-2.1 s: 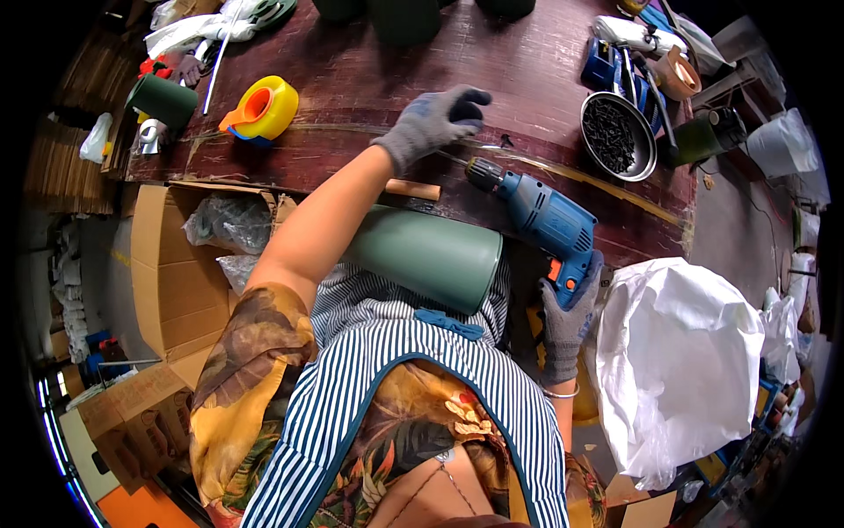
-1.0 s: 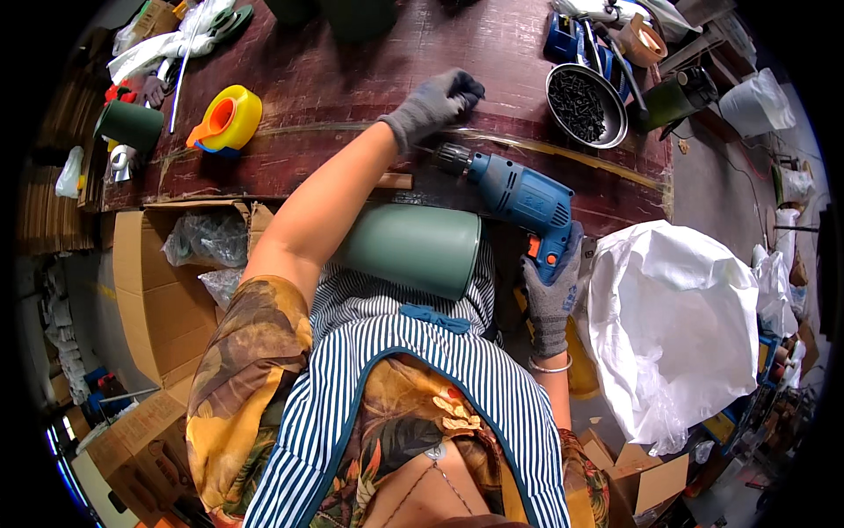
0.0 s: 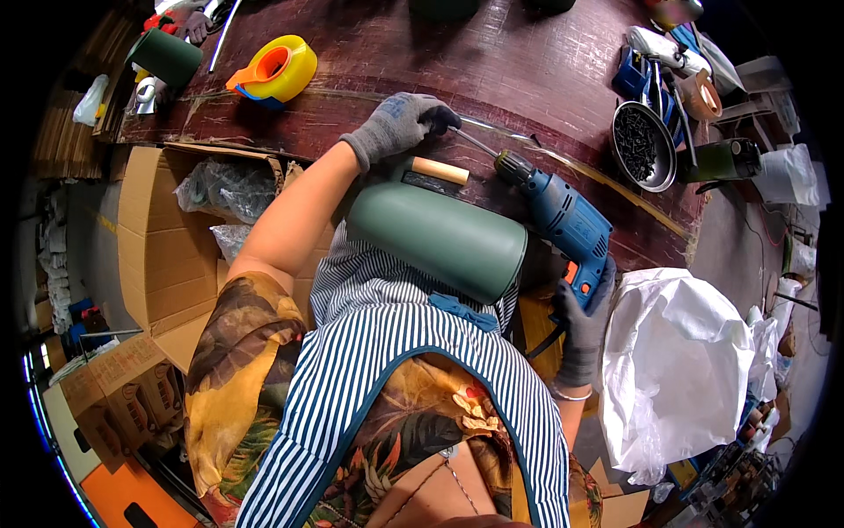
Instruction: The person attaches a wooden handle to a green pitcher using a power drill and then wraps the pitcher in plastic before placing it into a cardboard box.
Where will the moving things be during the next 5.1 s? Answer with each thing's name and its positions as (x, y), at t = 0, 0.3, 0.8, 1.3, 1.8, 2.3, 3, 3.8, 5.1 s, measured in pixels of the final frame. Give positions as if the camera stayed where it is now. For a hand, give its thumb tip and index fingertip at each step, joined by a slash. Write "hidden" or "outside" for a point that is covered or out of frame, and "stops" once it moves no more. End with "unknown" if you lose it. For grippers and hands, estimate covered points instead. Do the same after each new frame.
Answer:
blue power drill: (570, 220) (570, 220) (571, 244) (568, 246) (549, 222) (545, 225) (563, 234) (573, 183) (573, 183)
green pitcher with wooden handle: (437, 238) (437, 238) (392, 227) (394, 238) (398, 241) (394, 239) (391, 237) (347, 116) (344, 99)
left hand: (424, 127)/(450, 117) (427, 123)/(435, 97) (369, 172)/(390, 139) (378, 180)/(397, 156) (382, 183)/(394, 159) (379, 186)/(392, 164) (366, 204)/(379, 170) (384, 115)/(407, 102) (433, 275)/(475, 176)
right hand: (570, 284)/(597, 259) (606, 264)/(568, 255) (613, 278)/(578, 270) (611, 278)/(577, 273) (604, 250)/(563, 253) (591, 255)/(565, 252) (587, 274)/(581, 253) (666, 423)/(685, 415) (582, 278)/(612, 236)

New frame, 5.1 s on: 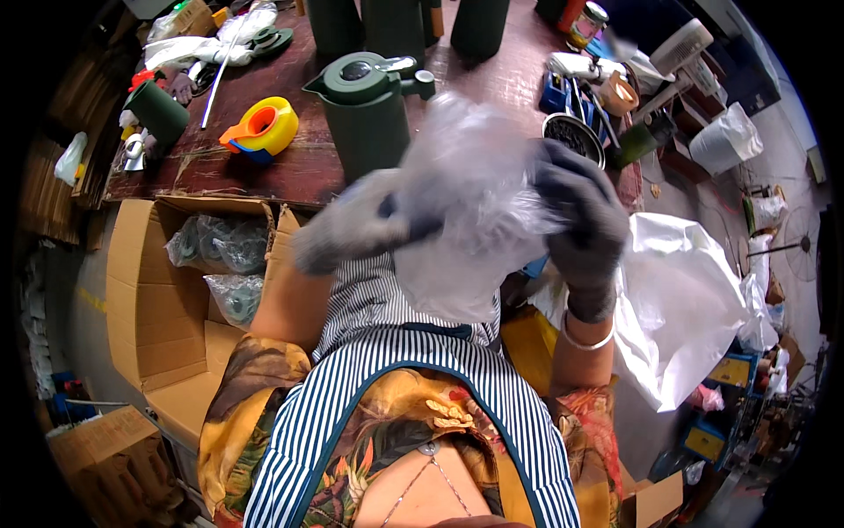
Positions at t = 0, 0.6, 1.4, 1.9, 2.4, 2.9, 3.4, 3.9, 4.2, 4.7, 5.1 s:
blue power drill: (534, 264) (534, 264) (534, 264) (534, 264) (534, 264) (534, 264) (515, 180) (529, 194) (532, 196) (526, 196) (518, 208)
green pitcher with wooden handle: (365, 121) (365, 121) (365, 121) (376, 163) (156, 325) (222, 273) hidden hidden hidden hidden hidden
green pitcher body: (393, 26) (393, 26) (393, 26) (393, 26) (393, 26) (393, 26) (386, 34) (365, 256) (383, 260) (394, 262) (394, 262)
clear plastic bag: (468, 205) (317, 227) (333, 121) (379, 154) (160, 317) (222, 266) hidden hidden hidden hidden hidden
wooden handle: hidden (415, 14) (415, 14) hidden hidden hidden (426, 14) (356, 192) (378, 202) (381, 198) (384, 193)
left hand: (427, 229)/(444, 166) (240, 146)/(281, 141) (326, 173)/(318, 154) (405, 107)/(427, 89) (131, 346)/(119, 336) (235, 279)/(230, 271) outside (300, 195)/(300, 186) (326, 203)/(309, 188) (502, 171)/(500, 157) (394, 146)/(402, 141)
right hand: (534, 208)/(541, 165) (413, 212)/(383, 163) (430, 149)/(435, 127) (415, 187)/(418, 175) (332, 230)/(327, 219) (420, 234)/(422, 207) (519, 243)/(570, 215) (518, 260)/(566, 225) (516, 266)/(563, 230) (516, 268)/(563, 229) (525, 275)/(564, 236)

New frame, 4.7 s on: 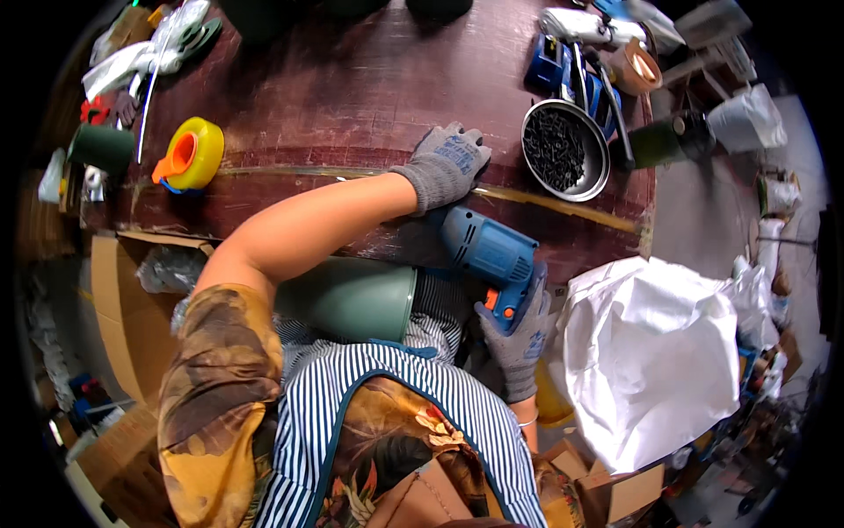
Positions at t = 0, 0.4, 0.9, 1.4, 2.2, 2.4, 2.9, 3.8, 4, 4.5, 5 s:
blue power drill: (489, 247) (500, 247) (497, 242) (499, 234) (515, 265) (491, 257) (482, 260) (515, 227) (510, 214) (508, 198) (496, 197)
green pitcher body: (346, 298) (346, 298) (346, 298) (346, 298) (328, 300) (334, 300) (328, 300) stops
wooden handle: (321, 226) (317, 233) (317, 233) (317, 233) (307, 237) (317, 235) (312, 241) (322, 228) stops
left hand: (475, 179)/(474, 159) (329, 164)/(341, 153) (340, 170)/(352, 164) (323, 190)/(316, 153) (297, 251)/(309, 214) (303, 248)/(315, 215) (299, 250)/(311, 228) (300, 256)/(284, 181) (279, 219)/(277, 180) (250, 195)/(267, 177) (278, 221)/(275, 191)
right hand: (482, 308)/(545, 265) (492, 315)/(547, 267) (487, 311)/(541, 265) (541, 281)/(528, 274) (563, 289)/(544, 287) (542, 277)/(522, 278) (534, 265)/(504, 277) (550, 273)/(520, 261) (547, 261)/(519, 248) (533, 239)/(555, 226) (370, 256)/(354, 223)

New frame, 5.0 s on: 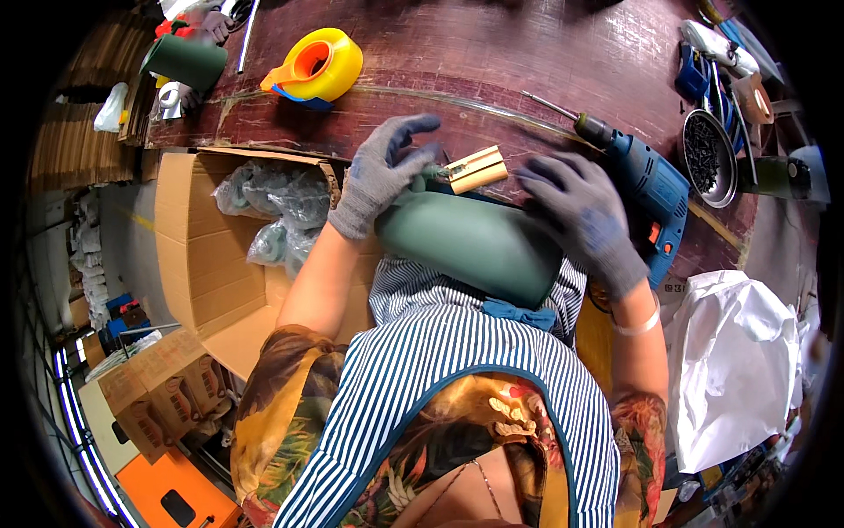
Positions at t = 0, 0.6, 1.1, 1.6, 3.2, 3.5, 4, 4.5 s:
green pitcher body: (467, 244) (467, 244) (467, 244) (460, 255) (466, 277) (473, 276) (446, 239) (309, 214)
wooden handle: (476, 169) (504, 161) (549, 156) (580, 278) hidden hidden hidden hidden
round green base cap: hidden hidden hidden hidden (558, 281) (558, 281) (576, 304) (524, 171)
left hand: (433, 150)/(431, 119) (443, 147)/(446, 119) (452, 112)/(456, 92) (424, 174)/(435, 159) (409, 200)/(420, 183) (400, 199)/(404, 176) (378, 160)/(383, 152) (333, 158)/(352, 131)
right hand: (539, 208)/(533, 170) (528, 180)/(521, 155) (552, 185)/(557, 172) (584, 288)/(580, 283) (565, 299)/(572, 249) (561, 276)/(565, 230) (536, 332)/(566, 281) (491, 201)/(502, 149)

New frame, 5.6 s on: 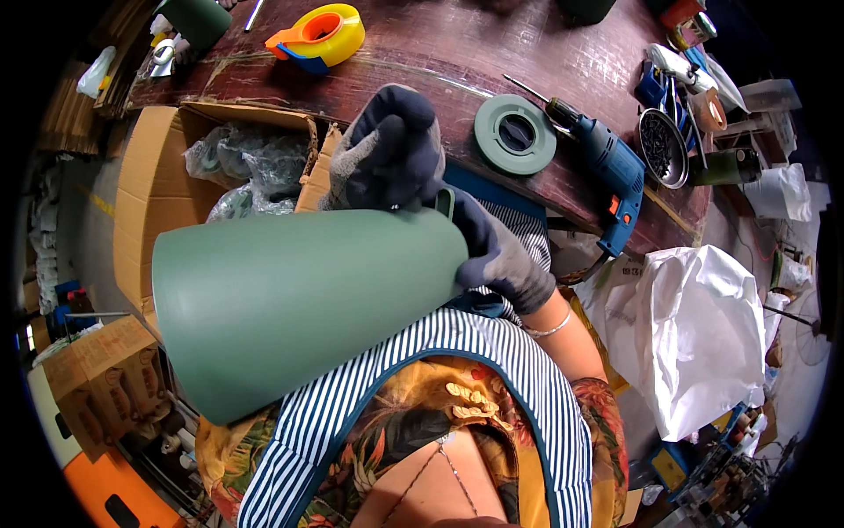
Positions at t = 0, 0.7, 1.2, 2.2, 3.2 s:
green pitcher body: (310, 301) (283, 303) (291, 284) (218, 93) (186, 55)
green pitcher lid: hidden hidden (466, 200) (467, 235) (455, 196)
left hand: (377, 120)/(423, 99) (321, 91)/(368, 56) (329, 97)/(368, 60) (130, 106)/(131, 102) (223, 65)/(222, 55)
right hand: (462, 283)/(423, 188) (490, 173)/(411, 219) (483, 231)/(488, 148) (468, 249)/(467, 207) (454, 232)/(464, 173)

